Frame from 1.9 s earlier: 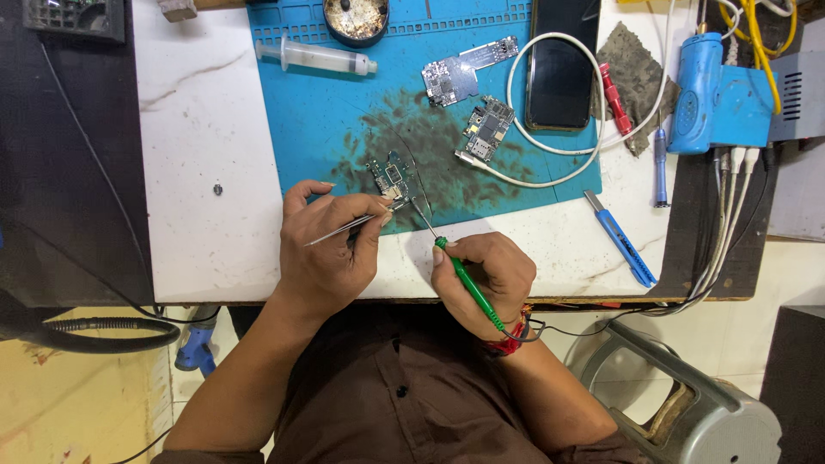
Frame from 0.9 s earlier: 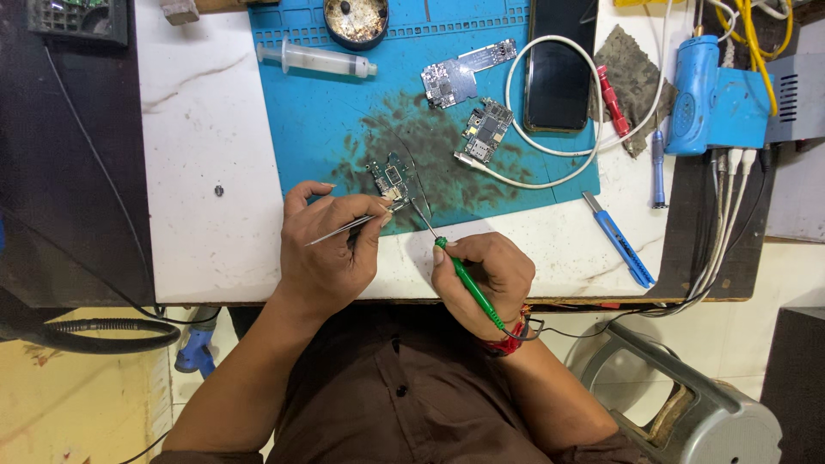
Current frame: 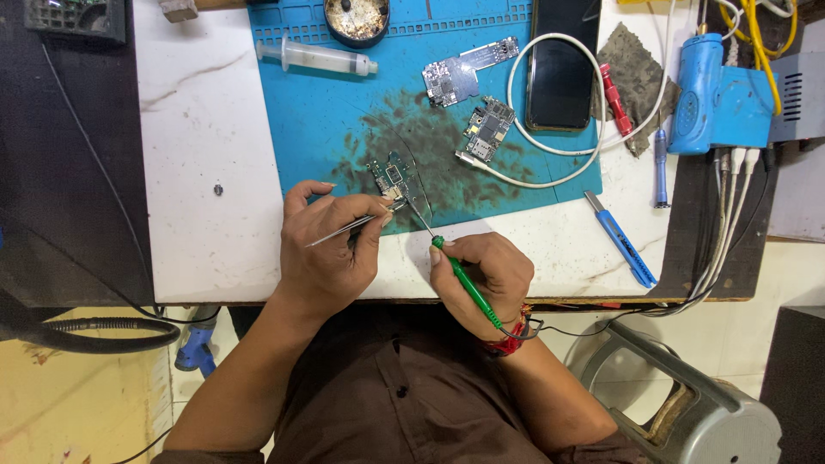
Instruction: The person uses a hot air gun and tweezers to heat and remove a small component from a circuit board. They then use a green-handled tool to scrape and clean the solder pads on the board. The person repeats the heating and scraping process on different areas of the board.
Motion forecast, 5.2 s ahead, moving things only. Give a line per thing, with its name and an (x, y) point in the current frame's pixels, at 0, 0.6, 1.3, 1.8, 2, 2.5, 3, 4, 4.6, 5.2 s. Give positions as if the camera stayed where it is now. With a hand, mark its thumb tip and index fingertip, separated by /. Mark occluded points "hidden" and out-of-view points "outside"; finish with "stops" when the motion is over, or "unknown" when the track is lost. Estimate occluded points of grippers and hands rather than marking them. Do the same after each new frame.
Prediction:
metal tweezers: (348, 227) (337, 225) (338, 224) (338, 225) (338, 225) (339, 224) (341, 225) (293, 228) (324, 202) (326, 204)
green-handled soldering tool: (460, 273) (457, 274) (457, 275) (457, 275) (457, 275) (456, 276) (456, 276) (466, 241) (467, 235) (465, 263)
L-shaped dark green circuit board: (389, 191) (389, 191) (389, 191) (389, 191) (389, 191) (389, 191) (389, 191) (406, 207) (392, 194) (392, 193)
left hand: (384, 214)/(376, 209) (375, 208)/(370, 206) (377, 208)/(371, 204) (376, 208)/(370, 203) (376, 209)/(370, 202) (377, 208)/(371, 204) (378, 210)/(373, 203) (357, 220)/(331, 205) (367, 196)/(355, 191) (370, 198)/(360, 193)
right hand: (438, 249)/(452, 250) (434, 253)/(447, 251) (433, 253)/(446, 252) (432, 253)/(446, 252) (432, 253)/(446, 252) (431, 253)/(444, 252) (433, 254)/(444, 252) (421, 237)/(443, 192) (448, 231)/(452, 201) (439, 247)/(451, 244)

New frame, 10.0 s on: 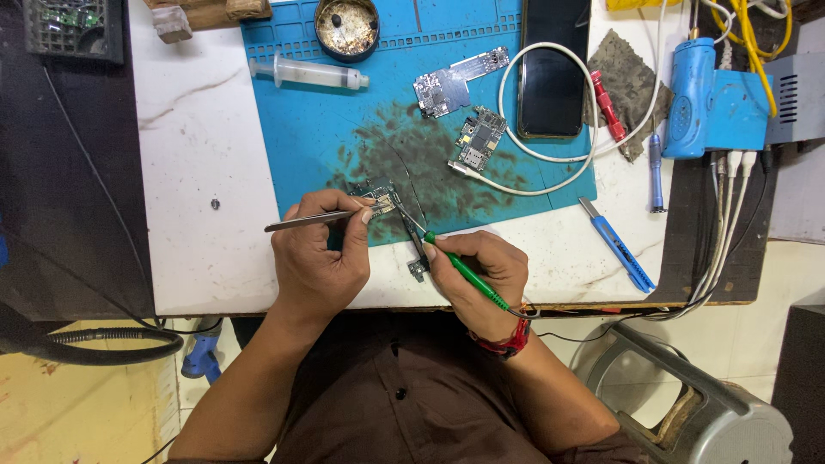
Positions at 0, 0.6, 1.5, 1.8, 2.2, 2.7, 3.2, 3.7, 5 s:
metal tweezers: (322, 218) (283, 219) (272, 174) (272, 174) (272, 174) (276, 151) (218, 167) (289, 222) (318, 228)
green-handled soldering tool: (456, 262) (466, 260) (496, 255) (499, 264) (484, 258) (470, 259) (463, 264) (459, 263) (454, 263)
left hand: (366, 210)/(358, 207) (324, 202)/(315, 190) (418, 375)/(426, 333) (394, 302)/(405, 257) (522, 462)/(559, 443) (271, 184)/(239, 147) (268, 208)/(261, 177) (346, 215)/(336, 199) (359, 214)/(359, 205)
right hand: (432, 249)/(438, 241) (441, 245)/(450, 236) (476, 247)/(485, 238) (476, 247)/(484, 238) (458, 246)/(467, 236) (446, 249)/(454, 238) (437, 251)/(444, 245) (433, 250)/(440, 244) (429, 250)/(436, 245)

